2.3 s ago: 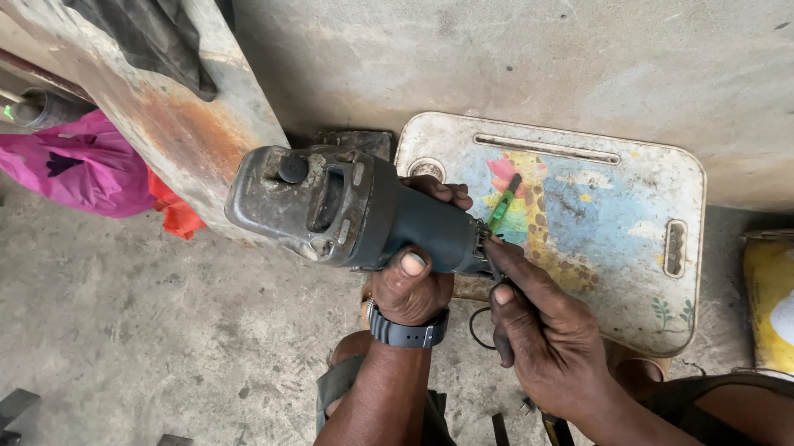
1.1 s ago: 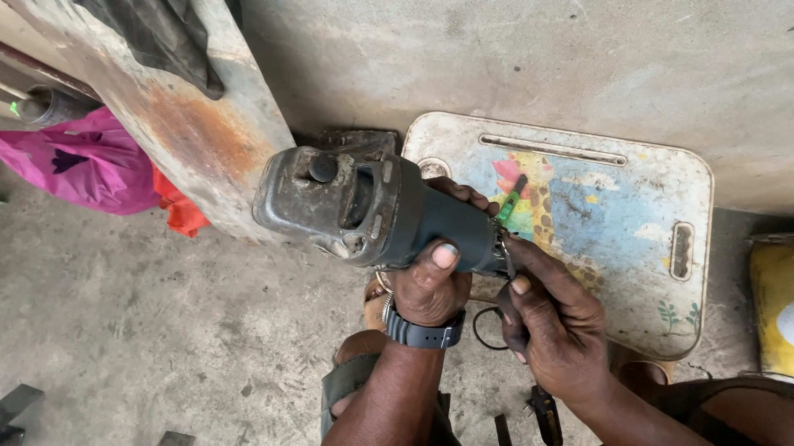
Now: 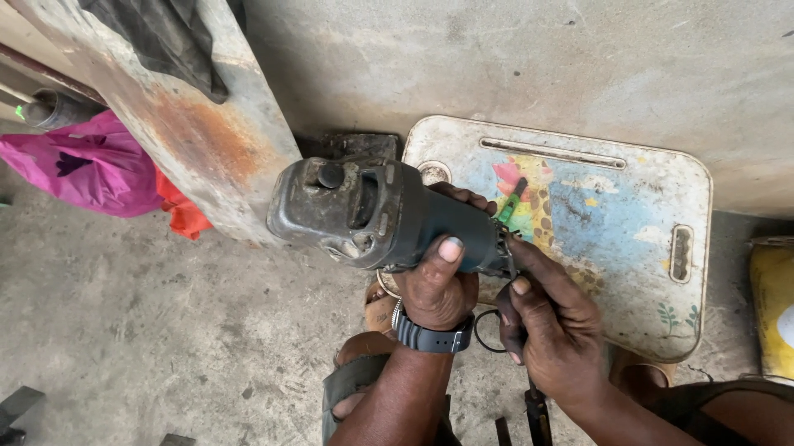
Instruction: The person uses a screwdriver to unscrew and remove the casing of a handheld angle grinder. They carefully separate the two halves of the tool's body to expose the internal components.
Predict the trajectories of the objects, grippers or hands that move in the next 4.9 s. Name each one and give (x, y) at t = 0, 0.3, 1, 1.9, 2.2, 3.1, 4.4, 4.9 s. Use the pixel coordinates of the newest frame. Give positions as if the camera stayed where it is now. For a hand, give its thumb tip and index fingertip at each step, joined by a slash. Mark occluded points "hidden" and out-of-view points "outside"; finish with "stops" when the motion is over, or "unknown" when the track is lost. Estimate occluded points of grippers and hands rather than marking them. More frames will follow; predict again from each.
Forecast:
blue-gray angle grinder: (422, 222) (423, 219) (417, 224) (422, 225) (421, 225) (411, 227) (446, 231) (464, 229)
black and yellow screwdriver: (526, 349) (527, 349) (528, 357) (530, 355) (531, 355) (534, 359) (567, 307) (573, 309)
left hand: (456, 243)/(440, 189) (457, 241)/(436, 187) (449, 256)/(449, 198) (452, 257)/(450, 198) (450, 255)/(449, 198) (391, 251)/(428, 190) (432, 262)/(479, 202) (443, 250)/(508, 190)
right hand: (523, 290)/(516, 243) (526, 291)/(519, 244) (527, 307)/(518, 257) (525, 320)/(516, 269) (527, 319)/(517, 270) (538, 361)/(528, 309) (518, 329)/(532, 317) (509, 335)/(521, 324)

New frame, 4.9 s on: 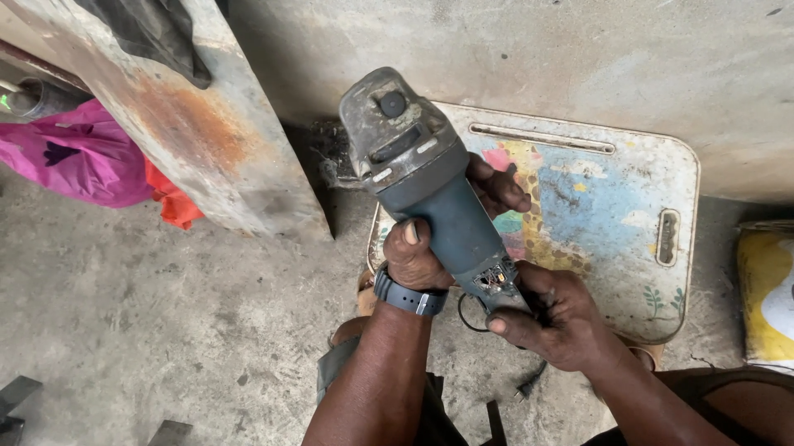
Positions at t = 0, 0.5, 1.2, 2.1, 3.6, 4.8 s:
blue-gray angle grinder: (447, 213) (473, 190) (476, 182) (464, 208) (417, 201) (417, 205)
black and yellow screwdriver: (556, 292) (562, 294) hidden (579, 297) (545, 361) (531, 353)
left hand: (421, 233)/(488, 172) (448, 178)/(473, 143) (477, 173)/(469, 148) (438, 228)/(484, 161) (425, 224)/(433, 164) (433, 236)/(427, 167)
right hand: (493, 319)/(506, 308) (495, 280)/(515, 261) (507, 263)/(533, 238) (519, 299)/(532, 256) (517, 283)/(513, 238) (513, 270)/(507, 221)

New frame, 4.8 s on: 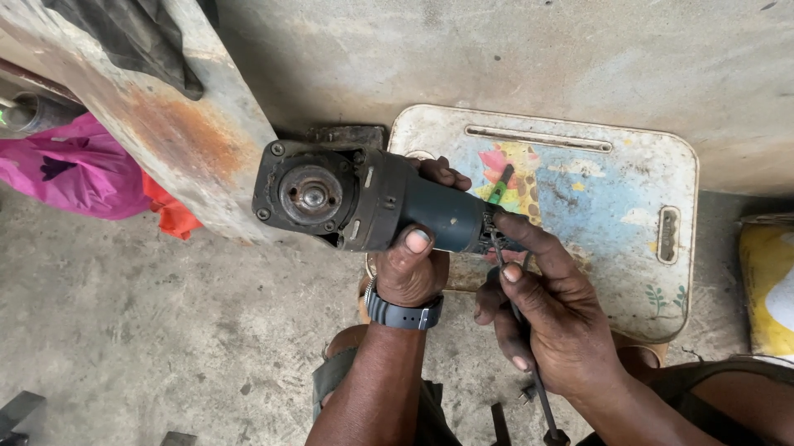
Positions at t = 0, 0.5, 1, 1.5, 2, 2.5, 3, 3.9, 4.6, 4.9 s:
blue-gray angle grinder: (409, 208) (407, 210) (401, 203) (403, 205) (412, 210) (414, 212) (428, 211) (435, 198) (420, 204) (416, 210)
black and yellow screwdriver: (530, 353) (520, 357) (532, 360) (528, 360) (519, 359) (518, 362) (521, 349) (526, 322) (536, 319) (549, 326)
left hand: (426, 239)/(419, 169) (411, 242)/(422, 175) (388, 233)/(420, 169) (389, 235)/(423, 170) (417, 244)/(426, 178) (428, 245)/(426, 177) (451, 236)/(436, 177) (446, 213)/(432, 166) (421, 226)/(436, 172) (409, 234)/(430, 170)
right hand: (509, 270)/(502, 220) (521, 291)/(519, 238) (541, 301)/(521, 279) (529, 310)/(520, 272) (511, 294)/(505, 242) (512, 286)/(505, 237) (517, 272)/(513, 230) (523, 274)/(516, 240) (530, 318)/(527, 283) (549, 324)/(542, 280)

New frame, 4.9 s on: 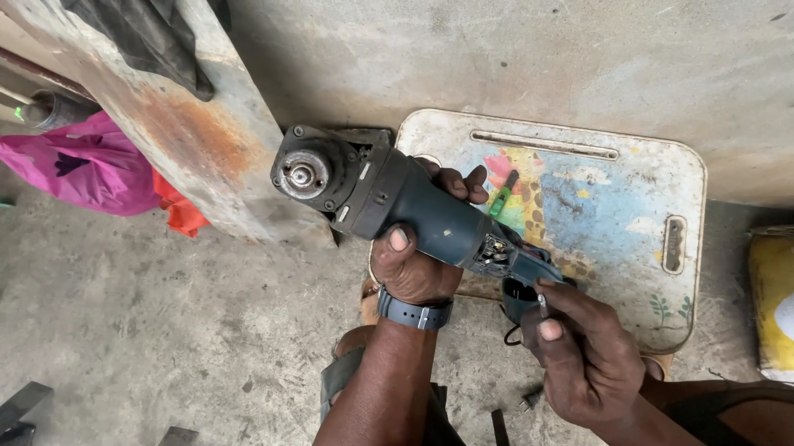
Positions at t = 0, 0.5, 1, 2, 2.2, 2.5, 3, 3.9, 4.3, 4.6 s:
blue-gray angle grinder: (418, 213) (418, 214) (430, 219) (451, 203) (452, 200) (450, 194) (425, 250) (535, 337) (507, 337) (485, 283)
black and yellow screwdriver: (550, 332) (614, 353) (639, 318) (615, 311) (612, 305) (593, 281) (638, 321) hidden hidden (565, 368)
left hand: (411, 237)/(434, 174) (402, 238)/(440, 179) (394, 223)/(459, 182) (440, 207)/(455, 163) (431, 189)/(439, 153) (429, 160)/(447, 158) (452, 233)/(443, 200) (529, 386)/(525, 309) (499, 384)/(503, 306) (490, 318)/(499, 252)
right hand: (549, 330)/(543, 286) (619, 315)/(616, 279) (635, 292)/(623, 267) (588, 259)/(559, 239) (575, 281)/(544, 244) (541, 288)/(533, 260) (615, 260)/(584, 235) (584, 394)/(562, 309) (527, 364)/(524, 312) (544, 291)/(521, 288)

